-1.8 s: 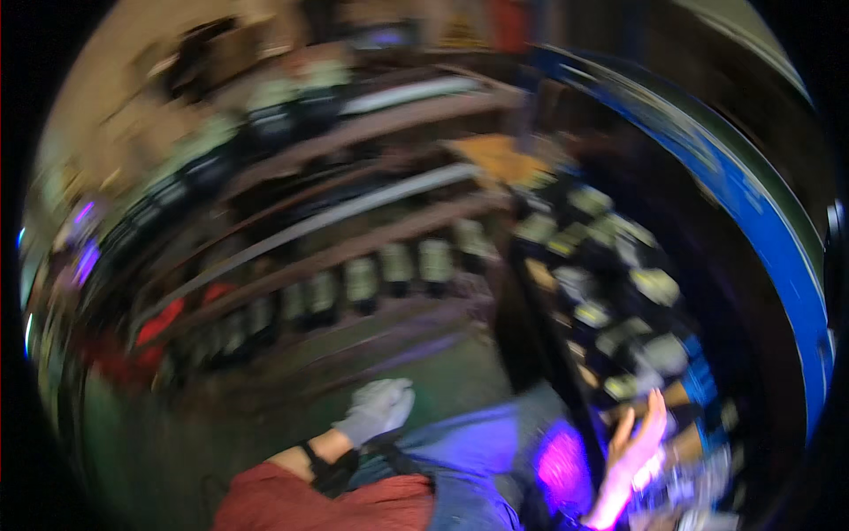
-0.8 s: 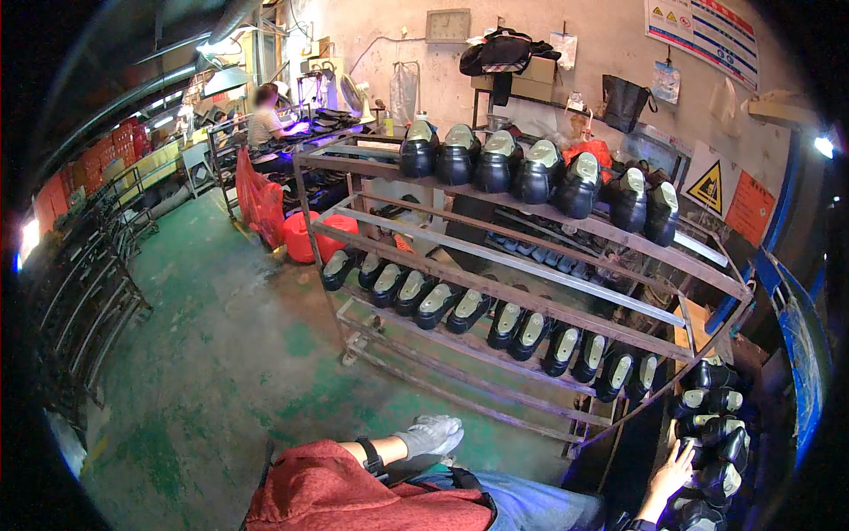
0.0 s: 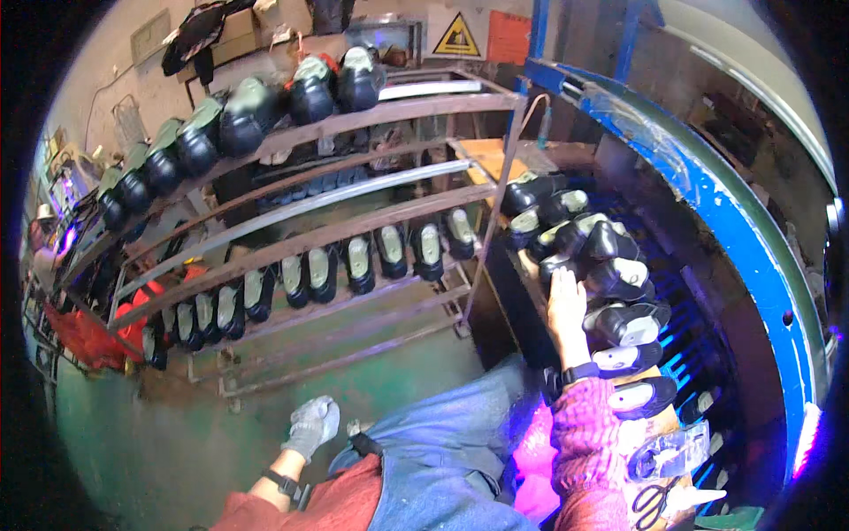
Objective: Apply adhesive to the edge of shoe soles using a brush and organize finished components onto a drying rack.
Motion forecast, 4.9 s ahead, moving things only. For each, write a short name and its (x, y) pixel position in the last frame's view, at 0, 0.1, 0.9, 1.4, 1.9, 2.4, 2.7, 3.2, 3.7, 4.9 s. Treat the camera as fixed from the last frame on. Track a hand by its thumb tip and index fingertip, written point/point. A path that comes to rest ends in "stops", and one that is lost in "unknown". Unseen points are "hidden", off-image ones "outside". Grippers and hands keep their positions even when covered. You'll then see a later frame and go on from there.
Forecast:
glue brush: hidden hidden hidden hidden (671, 452) (661, 476) (661, 477) (642, 504) (641, 439) (634, 470)
black shoe on last: (643, 397) (643, 397) (643, 397) (643, 397) (635, 398) (643, 400) (696, 400) (595, 426) (575, 428) (586, 428)
left hand: (336, 405)/(332, 403) (340, 411)/(335, 410) (335, 396)/(330, 399) (537, 367)/(539, 351) (635, 427)/(667, 385) (648, 424)/(680, 372) (666, 424)/(714, 354) (599, 415)/(616, 410) (566, 429)/(597, 411) (591, 423)/(609, 418)
right hand: (550, 296)/(561, 267) (554, 285)/(569, 259) (553, 296)/(569, 259) (628, 424)/(637, 416) (661, 449)/(669, 463) (662, 467)/(666, 476) (661, 470)/(665, 475) (643, 494)/(647, 496) (650, 424)/(648, 430) (634, 459)/(629, 471)

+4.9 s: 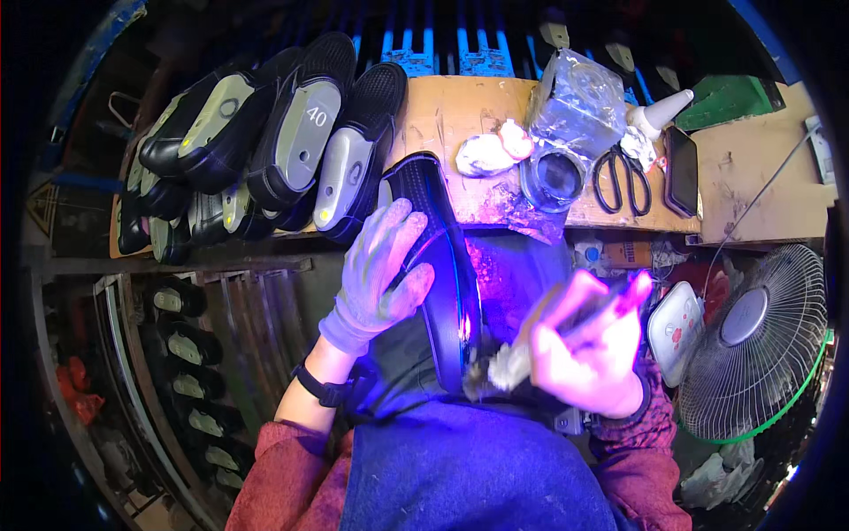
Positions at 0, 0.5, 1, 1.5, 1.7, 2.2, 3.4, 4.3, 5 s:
glue brush: (550, 339) (592, 378) (627, 163) (602, 187) (573, 184) (595, 178) (513, 252) (550, 256) (674, 186)
black shoe on last: (435, 272) (441, 267) (453, 271) (446, 263) (444, 260) (410, 237) (436, 235) (379, 224) (498, 24)
left hand: (428, 267)/(430, 252) (416, 238)/(427, 221) (450, 375)/(448, 228) (442, 340)/(461, 245) (445, 324)/(464, 237) (347, 248)/(442, 250) (415, 240)/(451, 234) (413, 276)/(404, 235) (534, 6)/(505, 20)
right hand: (528, 314)/(545, 335) (544, 392)/(560, 381) (654, 129)/(649, 134) (611, 164)/(606, 168) (564, 162)/(571, 166) (587, 173)/(596, 175) (489, 240)/(499, 256) (539, 323)/(515, 279) (702, 186)/(688, 174)

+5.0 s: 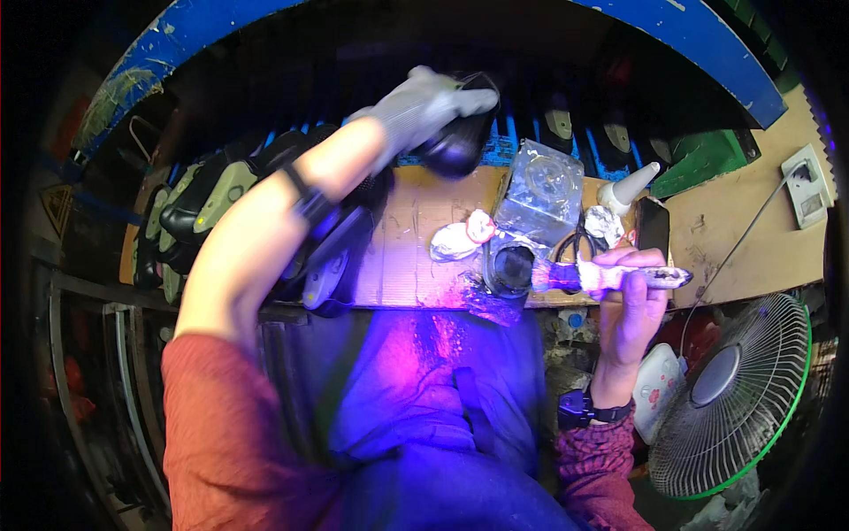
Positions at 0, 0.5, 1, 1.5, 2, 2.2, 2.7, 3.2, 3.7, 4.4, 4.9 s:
glue brush: (610, 277) (611, 309) (579, 298) (580, 284) (553, 268) (548, 266) (548, 268) (581, 296) (481, 283) (490, 332) (538, 406)
black shoe on last: (458, 130) (508, 125) (507, 138) stops
black shoe on last: (341, 250) (341, 250) (341, 250) (341, 250) (399, 237) (393, 235) (408, 250) (418, 360) (417, 360) (418, 363) (426, 359)
left hand: (494, 104)/(472, 117) (505, 85)/(487, 103) (352, 341)/(375, 302) (396, 338)/(381, 240) (405, 252)/(419, 208) (406, 263)/(412, 201) (414, 258)/(353, 173) (412, 363)/(414, 336) (411, 389)/(409, 340) (414, 376)/(411, 330) (405, 335)/(410, 325)
right hand: (638, 276)/(628, 263) (633, 303)/(629, 298) (596, 296)/(597, 290) (584, 277)/(581, 273) (548, 264)/(550, 258) (536, 266)/(541, 257) (543, 266)/(548, 259) (574, 283)/(575, 285) (483, 259)/(491, 270) (486, 311)/(493, 323) (527, 392)/(540, 391)

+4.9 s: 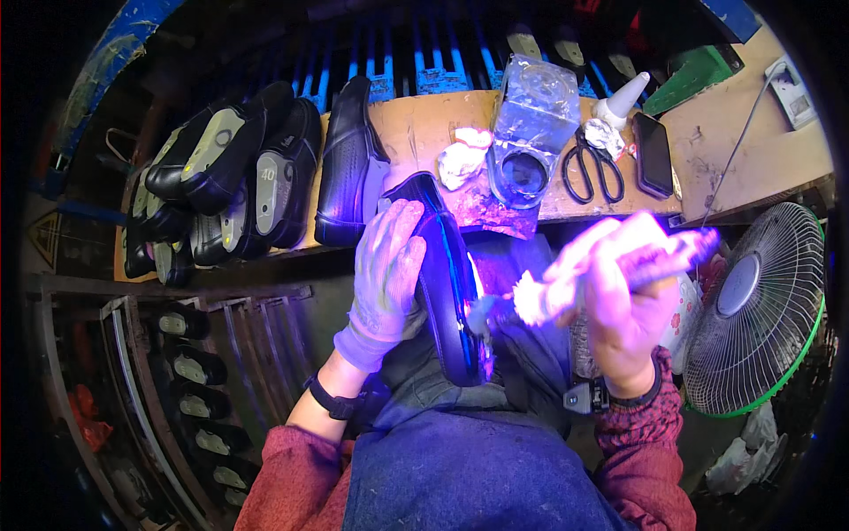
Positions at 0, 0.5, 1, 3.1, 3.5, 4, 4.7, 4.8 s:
glue brush: (590, 280) (608, 246) (553, 181) (484, 250) (505, 342) (533, 171) (605, 166) (605, 167)
black shoe on last: (444, 279) (424, 240) (424, 266) (425, 249) (396, 230) (372, 243) (419, 19) (421, 26)
left hand: (418, 254)/(424, 235) (425, 296)/(398, 175) (434, 340)/(432, 246) (393, 250)/(448, 261) (363, 226)/(416, 208) (364, 263)/(386, 243) (462, 34)/(434, 14) (457, 39)/(433, 26)
right hand: (576, 264)/(589, 261) (587, 226)/(608, 211) (551, 178)/(551, 171) (457, 248)/(479, 250) (460, 344)/(435, 299) (510, 185)/(502, 168) (627, 174)/(624, 160) (620, 174)/(619, 160)

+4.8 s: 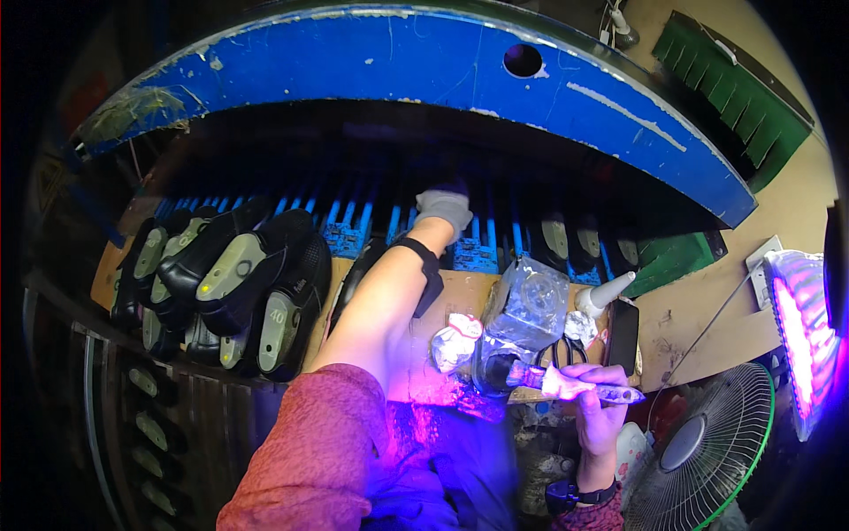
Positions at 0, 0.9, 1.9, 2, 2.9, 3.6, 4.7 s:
glue brush: (573, 385) (533, 371) (463, 360) (441, 344) (443, 406) outside (473, 442)
black shoe on last: (444, 189) (444, 249) stops
black shoe on size 40 last: (356, 281) (371, 322) (376, 435) (375, 435) (378, 437) (377, 431) (384, 420)
left hand: (473, 211)/(454, 188) (365, 356)/(373, 288) (367, 443)/(366, 426) (368, 449)/(367, 422) (373, 449)/(371, 419) (377, 434)/(362, 385) (374, 430)/(396, 401)
right hand: (584, 395)/(587, 377) (524, 372)/(524, 362) (463, 351)/(466, 352) (438, 335)/(441, 336) (438, 386)/(443, 394) outside/(476, 525) (461, 442)/(470, 434)

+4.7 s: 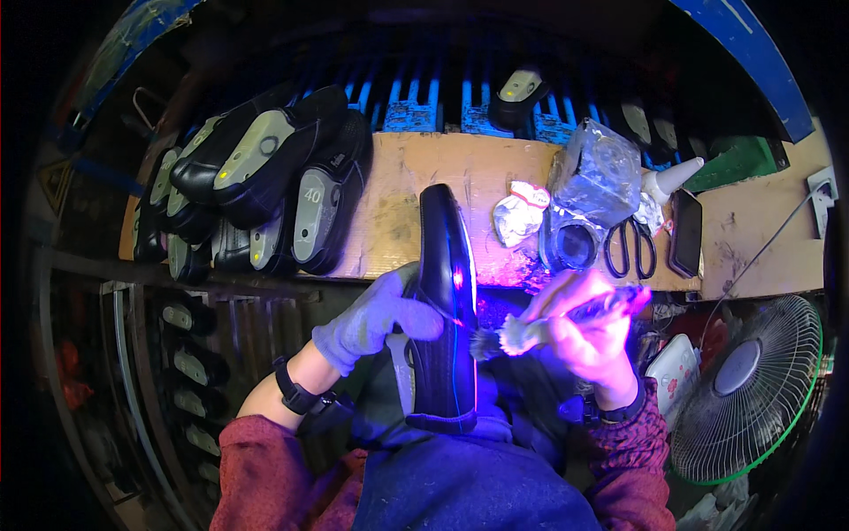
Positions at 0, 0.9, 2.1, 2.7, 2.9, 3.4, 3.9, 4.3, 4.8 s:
glue brush: (557, 325) (505, 219) (527, 396) (630, 228) (643, 249) (624, 244) (604, 250) (608, 250) (624, 268)
black shoe on size 40 last: (442, 308) (438, 286) (382, 275) (412, 155) (445, 88) (462, 83) stops
black shoe on yellow-dotted last: (268, 155) (268, 155) (268, 155) (268, 155) (268, 155) (268, 155) (369, 139) (447, 192) (435, 270)
left hand: (433, 317)/(456, 283) (432, 307)/(436, 285) (421, 322)/(406, 266) (413, 130)/(438, 133) (477, 76)/(434, 56) (398, 90)/(337, 80) (384, 160)/(389, 101) (452, 213)/(461, 141) (441, 259)/(407, 179)
right hand: (543, 325)/(553, 315) (495, 199)/(505, 215) (483, 431)/(464, 392) (621, 237)/(626, 214) (641, 258)/(649, 237) (632, 252)/(634, 236) (592, 245)/(595, 237) (601, 251)/(606, 243) (624, 260)/(621, 259)

